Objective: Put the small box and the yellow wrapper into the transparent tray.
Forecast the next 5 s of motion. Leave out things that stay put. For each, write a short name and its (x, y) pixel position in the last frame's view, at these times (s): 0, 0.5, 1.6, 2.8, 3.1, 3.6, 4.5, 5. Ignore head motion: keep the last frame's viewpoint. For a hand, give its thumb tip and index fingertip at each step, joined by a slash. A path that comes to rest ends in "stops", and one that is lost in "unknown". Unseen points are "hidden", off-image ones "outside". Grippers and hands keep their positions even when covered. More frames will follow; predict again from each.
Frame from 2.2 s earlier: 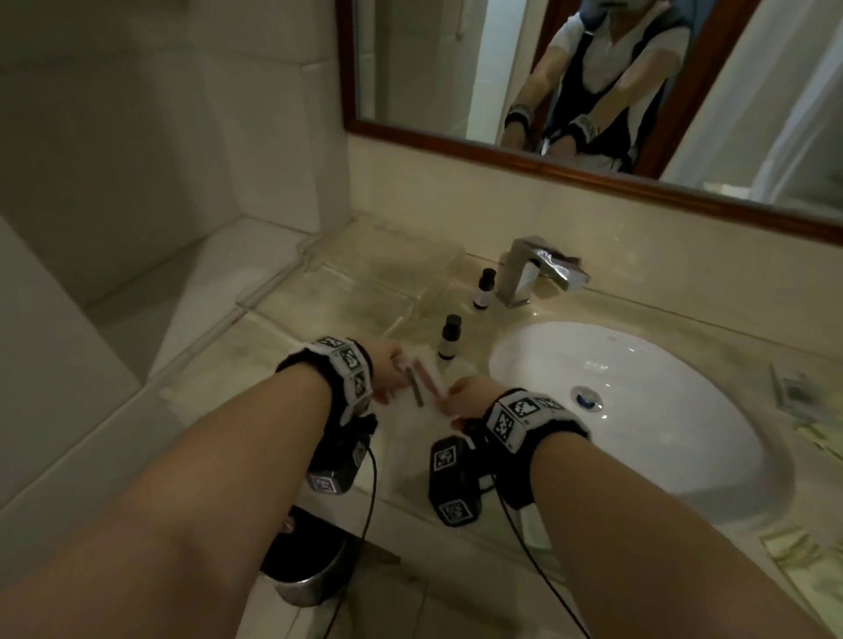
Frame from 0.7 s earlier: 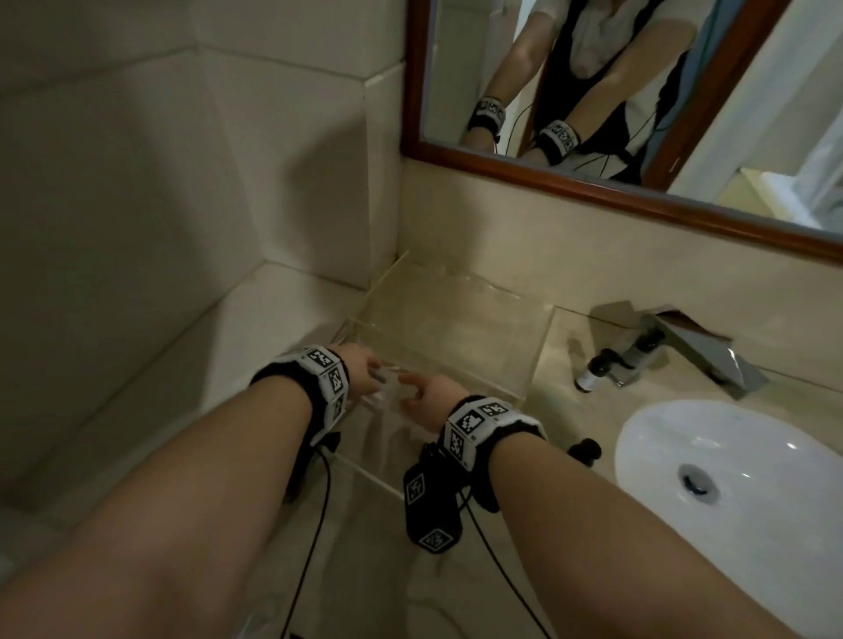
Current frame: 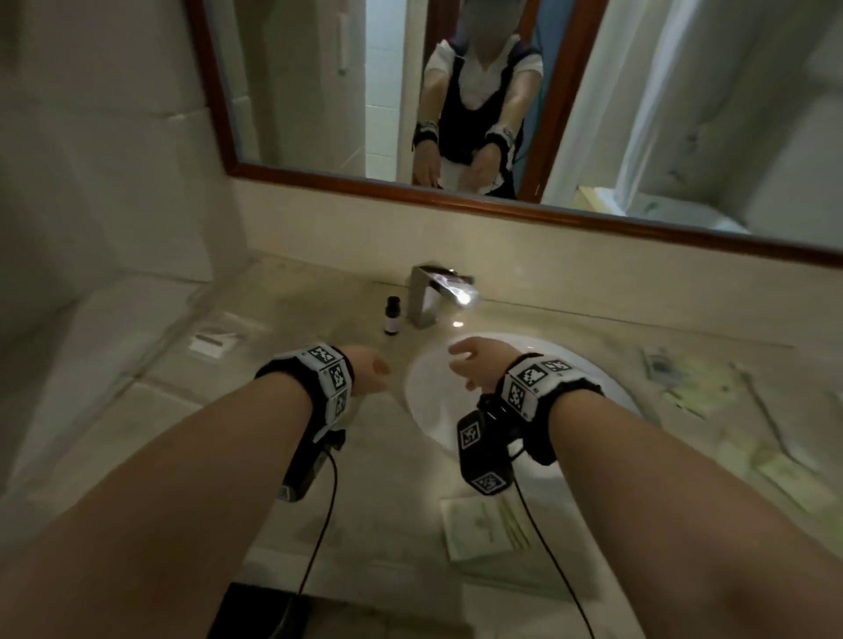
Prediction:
yellow striped wrapper: (482, 526) (482, 525) (276, 378) (226, 346) (222, 344) (211, 339) stops
left hand: (387, 379)/(383, 366) (461, 554)/(440, 493) (237, 375)/(252, 358) (194, 335)/(200, 332) (198, 326)/(205, 325) (325, 317)/(325, 313) (643, 447)/(631, 436) (677, 500)/(656, 475)
right hand: (445, 362)/(445, 350) (498, 515)/(507, 478) (297, 370)/(284, 368) (216, 348)/(222, 341) (239, 331)/(245, 325) (350, 315)/(349, 304) (689, 503)/(697, 491) (696, 515)/(691, 506)

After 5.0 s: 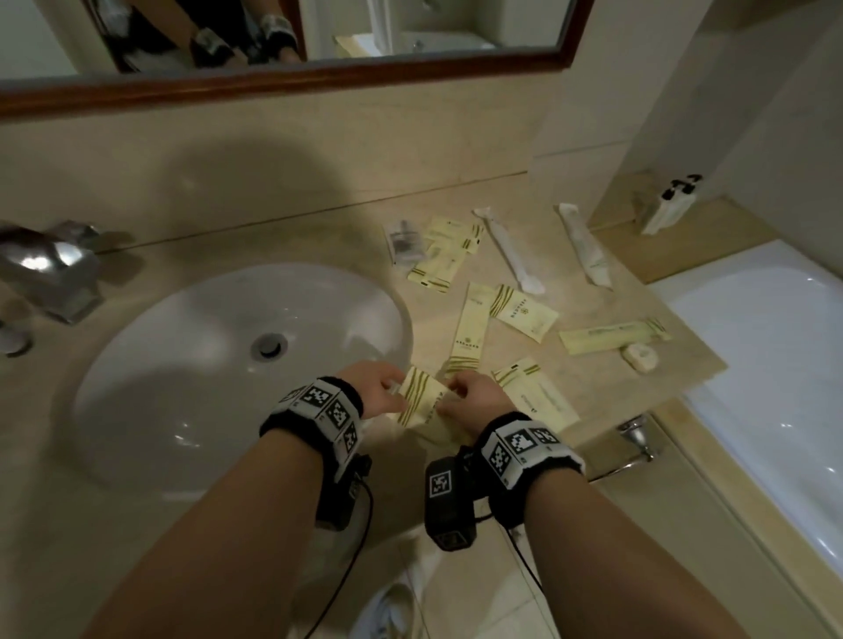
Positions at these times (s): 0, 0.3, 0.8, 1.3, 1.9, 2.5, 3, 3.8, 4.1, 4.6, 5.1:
yellow striped wrapper: (425, 402) (390, 363) (216, 337) outside outside outside outside stops
yellow striped wrapper: (537, 395) (537, 395) (537, 395) hidden hidden hidden hidden hidden (524, 385) (409, 321) outside
left hand: (413, 403)/(401, 378) (378, 360)/(374, 352) (189, 333)/(176, 308) outside outside outside outside (394, 344)/(393, 332) (450, 364)/(444, 354) (384, 303)/(380, 301) outside
right hand: (440, 404)/(440, 392) (406, 349)/(412, 347) (269, 334)/(270, 349) outside outside outside outside (496, 355)/(518, 359) (518, 395)/(551, 386) (416, 313)/(415, 301) outside

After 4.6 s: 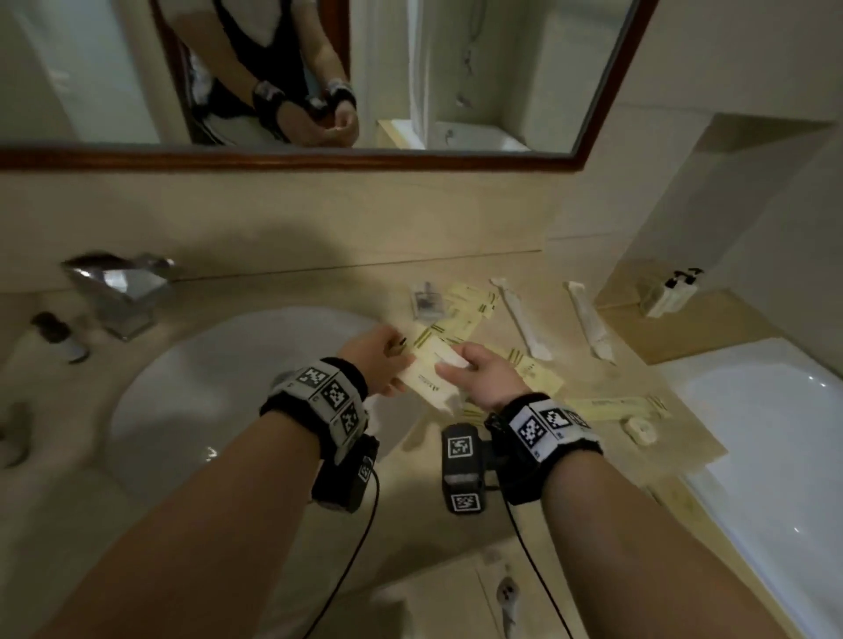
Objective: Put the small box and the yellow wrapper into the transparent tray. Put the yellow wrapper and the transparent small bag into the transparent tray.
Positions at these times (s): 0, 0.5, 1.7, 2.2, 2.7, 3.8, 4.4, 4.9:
yellow striped wrapper: (432, 368) (51, 341) outside outside stops
yellow striped wrapper: (460, 320) (460, 320) (460, 320) (460, 320) (460, 320) (452, 322) (440, 281) (208, 280)
left hand: (409, 351)/(405, 349) outside outside outside (202, 302)/(210, 307) (402, 326)/(398, 331) (422, 290)/(400, 279) (205, 300)/(191, 264)
right hand: (436, 363)/(435, 353) (75, 347)/(60, 336) outside outside (263, 297)/(250, 301) (461, 318)/(467, 310) (450, 292)/(450, 290) (258, 285)/(253, 278)

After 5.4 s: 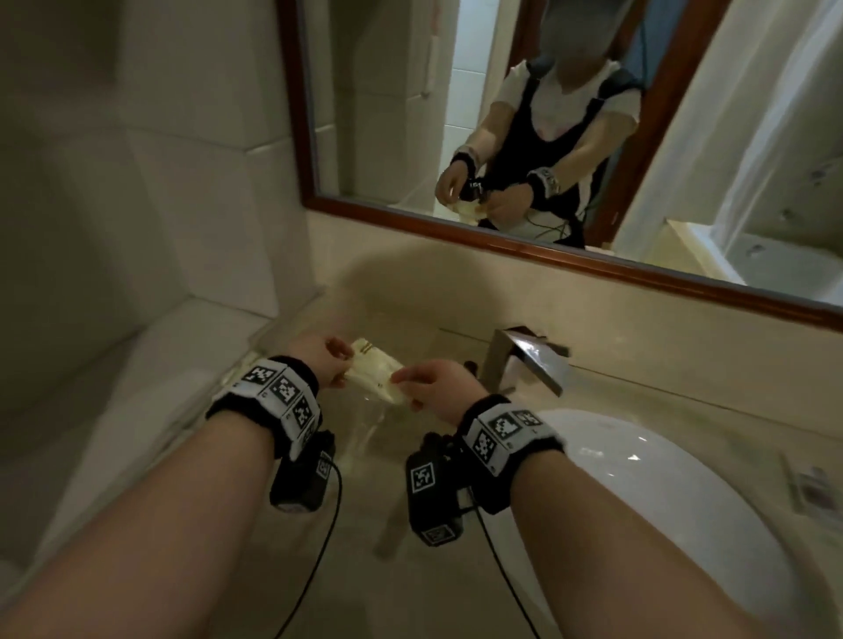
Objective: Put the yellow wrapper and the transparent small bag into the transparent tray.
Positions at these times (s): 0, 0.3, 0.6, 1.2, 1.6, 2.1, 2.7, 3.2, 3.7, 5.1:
yellow striped wrapper: (375, 370) (319, 404) (325, 417) (339, 423) (339, 423) hidden hidden hidden hidden hidden
yellow striped wrapper: outside outside outside outside outside outside outside outside outside (445, 362)
left hand: (350, 363)/(356, 360) (303, 399)/(309, 397) (317, 409)/(314, 419) (344, 386)/(340, 400) (517, 392)/(507, 404) (841, 517)/(811, 517) outside outside outside (420, 355)/(418, 342)
right hand: (404, 379)/(392, 379) (347, 429)/(343, 424) (362, 446)/(362, 432) (379, 404)/(373, 402) (539, 410)/(522, 408) outside outside outside outside (437, 404)/(452, 353)

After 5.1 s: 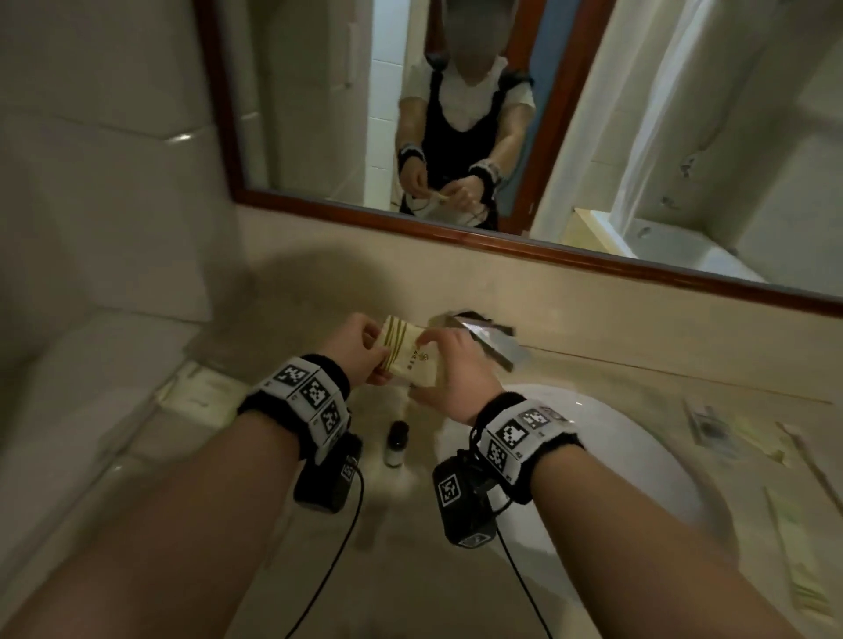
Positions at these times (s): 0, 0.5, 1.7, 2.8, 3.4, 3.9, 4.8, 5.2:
yellow striped wrapper: (410, 350) (281, 411) hidden hidden hidden hidden (361, 442) hidden
yellow striped wrapper: (760, 439) (760, 439) (760, 439) (763, 431) (733, 430) (750, 403) (564, 363) (381, 354)
left hand: (385, 346)/(381, 334) (264, 405)/(259, 398) (379, 354)/(371, 360) (756, 404)/(742, 405) (727, 405)/(709, 407) (748, 398)/(721, 377) (555, 363)/(545, 350) (358, 351)/(349, 337)
right hand: (406, 392)/(415, 341) (284, 435)/(301, 395) (388, 386)/(395, 348) (787, 440)/(799, 419) (774, 448)/(764, 428) (794, 409)/(776, 393) (575, 397)/(577, 356) (385, 389)/(395, 347)

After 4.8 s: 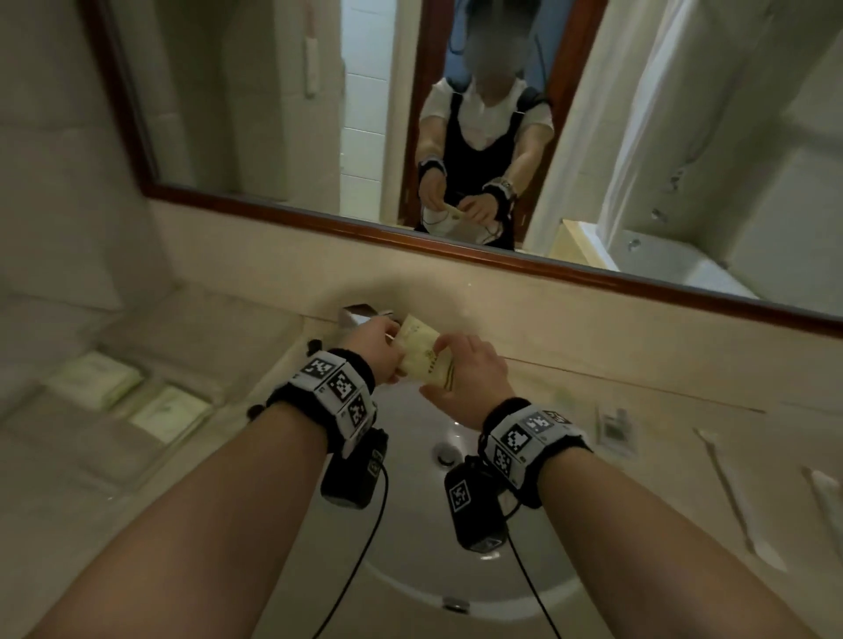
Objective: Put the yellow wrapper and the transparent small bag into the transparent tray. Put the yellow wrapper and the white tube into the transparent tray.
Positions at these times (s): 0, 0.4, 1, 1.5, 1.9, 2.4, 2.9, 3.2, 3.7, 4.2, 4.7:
yellow striped wrapper: (423, 350) (216, 333) (147, 392) (163, 394) (164, 401) stops
long yellow wrapper: (681, 560) (681, 560) (681, 560) (681, 560) (681, 560) (681, 560) (681, 560) (681, 552) (680, 539) (635, 506) (487, 468)
left hand: (399, 347)/(401, 336) (202, 330)/(203, 318) (138, 389)/(138, 382) (152, 390)/(142, 385) (145, 372)/(135, 384) (270, 349)/(268, 362) (481, 388)/(471, 403) (587, 439)/(575, 437) (602, 483)/(593, 481) (583, 473)/(559, 457) (450, 428)/(434, 417)
right hand: (419, 382)/(431, 343) (219, 366)/(244, 328) (151, 420)/(172, 386) (164, 424)/(177, 396) (149, 400)/(167, 366) (267, 358)/(286, 327) (510, 403)/(531, 370) (649, 499)/(681, 488) (669, 579)/(697, 555) (654, 529)/(649, 519) (495, 472)/(507, 450)

